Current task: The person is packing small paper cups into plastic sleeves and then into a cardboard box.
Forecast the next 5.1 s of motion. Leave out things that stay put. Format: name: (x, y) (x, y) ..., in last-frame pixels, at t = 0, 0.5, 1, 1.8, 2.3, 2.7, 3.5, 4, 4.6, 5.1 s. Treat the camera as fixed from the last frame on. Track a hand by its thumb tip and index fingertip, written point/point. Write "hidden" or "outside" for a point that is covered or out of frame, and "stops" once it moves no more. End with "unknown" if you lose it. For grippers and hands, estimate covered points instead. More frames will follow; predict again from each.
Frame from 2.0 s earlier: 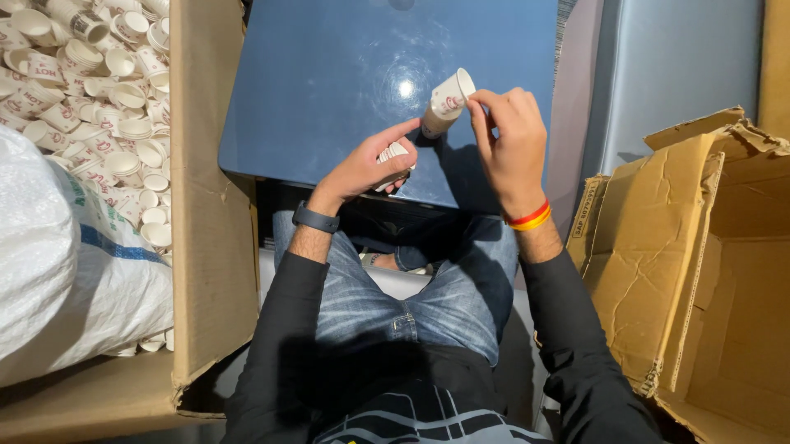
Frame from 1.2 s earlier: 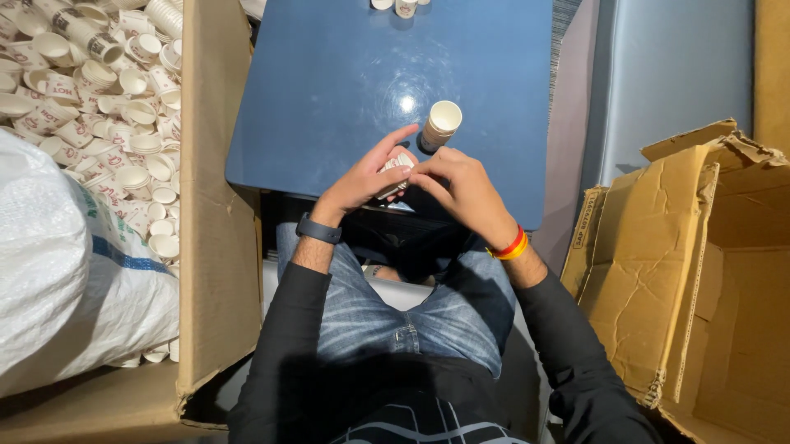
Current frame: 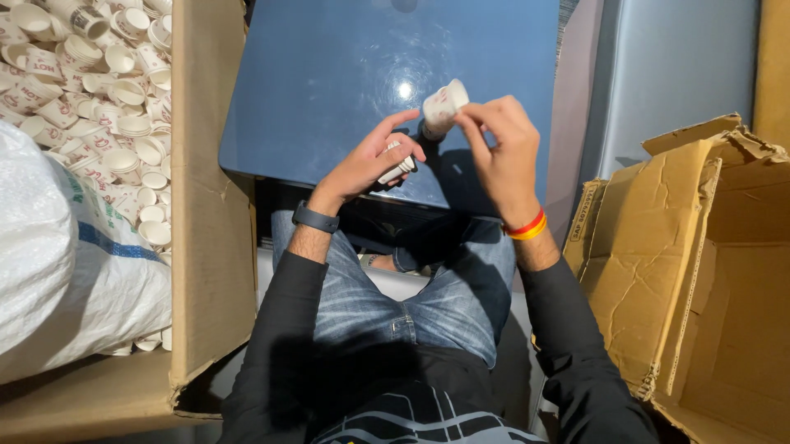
short bunch of nested paper cups: (396, 163) (390, 163) (392, 165) (390, 158) (388, 145) (402, 155) (488, 79) hidden hidden hidden
small white paper cup: hidden hidden (426, 125) (455, 95) (455, 95) hidden hidden hidden hidden hidden
small white paper cup: hidden hidden hidden hidden (456, 83) (483, 77) hidden hidden hidden hidden
left hand: (409, 146)/(420, 113) (396, 156)/(410, 108) (398, 159)/(411, 107) (398, 164)/(407, 106) (394, 160)/(405, 97) (398, 151)/(420, 126) (499, 95)/(507, 51) unknown
right hand: (447, 131)/(451, 123) (438, 136)/(442, 116) (436, 144)/(435, 135) (401, 171)/(402, 156) (453, 113)/(455, 99) (494, 112)/(490, 86) (491, 136)/(496, 128) (478, 146)/(482, 140) (470, 134)/(474, 128) (474, 140)/(478, 135)

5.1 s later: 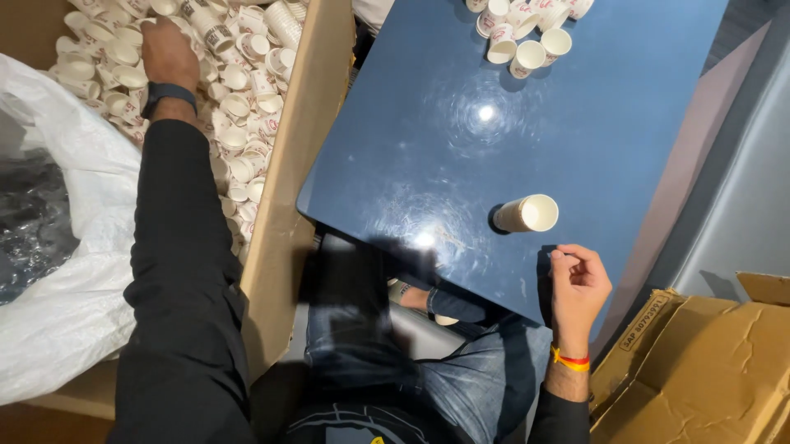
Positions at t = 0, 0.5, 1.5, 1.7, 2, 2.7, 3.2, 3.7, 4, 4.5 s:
short bunch of nested paper cups: hidden (229, 9) (462, 248) (461, 247) (461, 245) (464, 240) stops
small white paper cup: hidden hidden hidden hidden (576, 222) (554, 213) hidden hidden hidden hidden
small white paper cup: hidden hidden hidden hidden hidden hidden hidden hidden (551, 239) (563, 223)
left hand: (182, 39)/(169, 32) (225, 27)/(279, 25) (473, 263)/(488, 239) (473, 263)/(486, 239) (473, 259)/(487, 232) (480, 254)/(484, 225) (481, 253)/(486, 219) (477, 245)/(486, 218) stops
right hand: (557, 250)/(562, 246) (564, 255)/(569, 251) (484, 273)/(485, 262) (483, 273)/(485, 262) (570, 257)/(575, 250) (488, 265)/(498, 247) (591, 245)/(597, 238) (471, 270)/(480, 250) (551, 263)/(557, 253) (574, 245)/(584, 231)

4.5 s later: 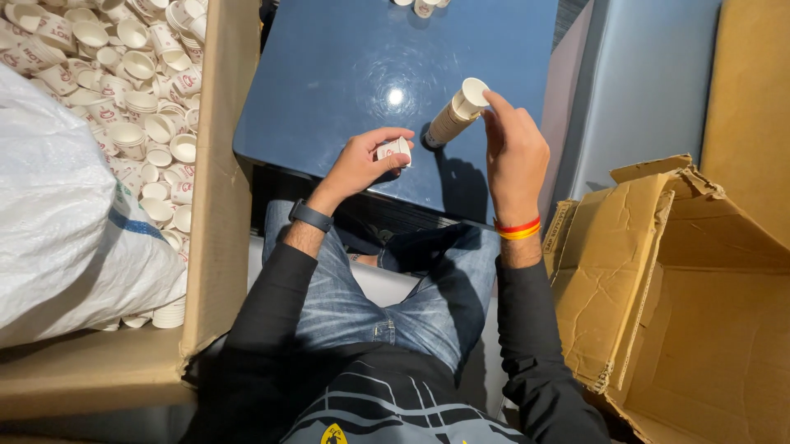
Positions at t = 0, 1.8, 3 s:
right hand: (483, 115)/(488, 99) (478, 148)/(486, 138) (480, 162)/(482, 159)

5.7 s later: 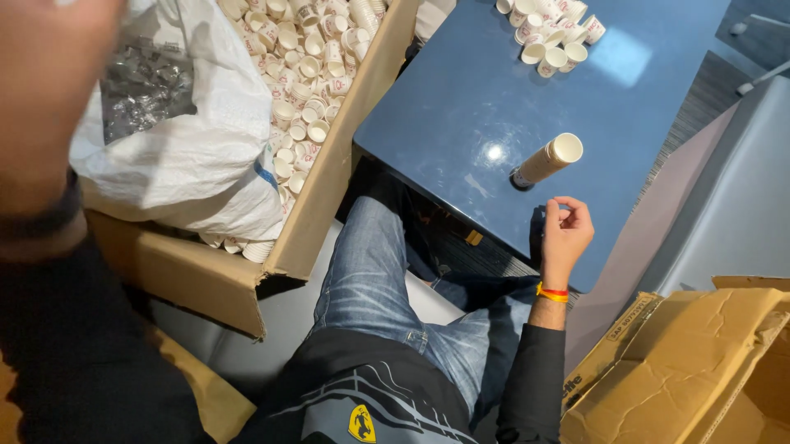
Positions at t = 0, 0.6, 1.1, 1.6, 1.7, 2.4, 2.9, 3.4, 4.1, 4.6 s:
tall stack of paper cups: (546, 162) (546, 162) (546, 162) (546, 162) (546, 162) (546, 162) (539, 158) (532, 215) (491, 227) (492, 236)
clear plastic sleeve: hidden (476, 259) (468, 268) (460, 266) (459, 269) (449, 272) (453, 233) (454, 237) (451, 237) (456, 251)
left hand: (96, 34)/(80, 29) (473, 269)/(463, 256) (467, 283)/(455, 270) (457, 304)/(486, 256) (454, 302)/(480, 273) (441, 306)/(459, 284) (462, 257)/(458, 221) (464, 252)/(454, 217) (462, 259)/(463, 214) (474, 266)/(475, 221)
right hand: (549, 203)/(554, 202) (476, 273)/(490, 255) (473, 272)/(488, 249) (475, 280)/(485, 272) (479, 283)/(489, 274) (461, 295)/(456, 271) (504, 173)/(561, 154) (487, 230)/(532, 193) (455, 245)/(484, 210) (464, 246)/(487, 218)

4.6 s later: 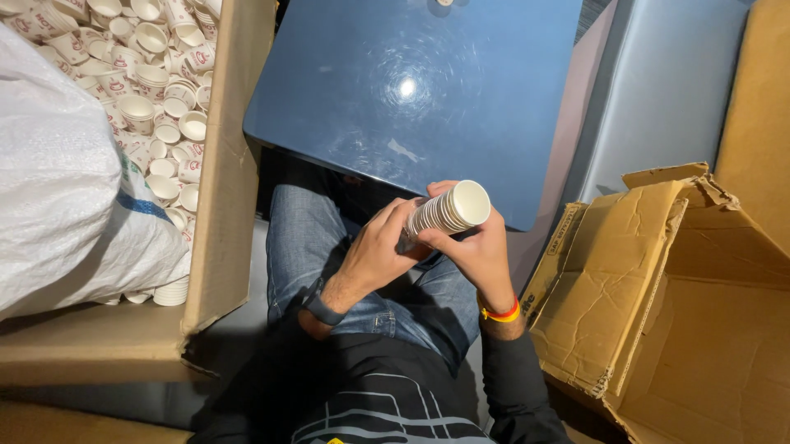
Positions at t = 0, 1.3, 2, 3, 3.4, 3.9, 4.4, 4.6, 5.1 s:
tall stack of paper cups: (446, 212) (426, 219) (433, 233) (427, 229) (422, 226) (423, 242) (421, 254) (421, 250) (432, 235)
clear plastic sleeve: (410, 234) (419, 233) (431, 235) (427, 225) (422, 224) (421, 239) (418, 254) (419, 248) (429, 235)
left hand: (432, 244)/(421, 196) (440, 249)/(432, 178) (448, 262)/(450, 186) (429, 218)/(426, 207) (424, 208)/(424, 204) (432, 218)/(438, 212) (440, 221)/(445, 204) (439, 223)/(445, 207) (442, 238)/(448, 198)
right hand: (419, 233)/(435, 194) (437, 225)/(442, 216) (413, 271)/(430, 241) (453, 220)/(455, 210) (445, 220)/(455, 203) (442, 222)/(447, 204) (449, 217)/(449, 213) (449, 222)/(447, 216) (460, 215)/(460, 206)

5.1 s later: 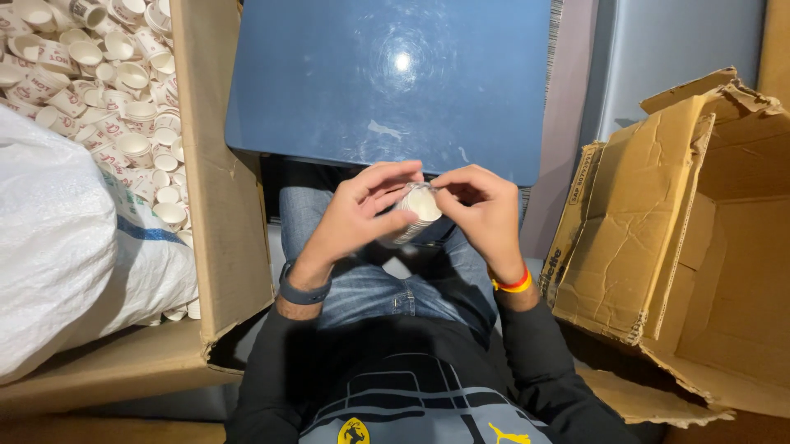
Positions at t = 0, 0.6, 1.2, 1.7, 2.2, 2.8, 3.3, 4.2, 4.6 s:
tall stack of paper cups: (413, 215) (400, 233) (613, 205) (739, 285) (641, 249) hidden hidden hidden hidden
clear plastic sleeve: (413, 215) (400, 233) (613, 205) (739, 285) (641, 249) hidden hidden hidden hidden
left hand: (417, 217)/(417, 174) (423, 220)/(416, 189) (395, 197)/(388, 157) (387, 205)/(370, 145) (349, 181)/(333, 103) (390, 220)/(375, 161) (390, 227)/(379, 193) (381, 237)/(376, 215) (384, 235)/(380, 211)
right hand: (439, 189)/(437, 179) (419, 221)/(418, 189) (622, 232)/(649, 219) (766, 282)/(783, 285) (670, 288)/(667, 290) (674, 183)/(691, 163) (263, 177)/(248, 155) (155, 107)/(139, 96) (154, 129)/(144, 124)

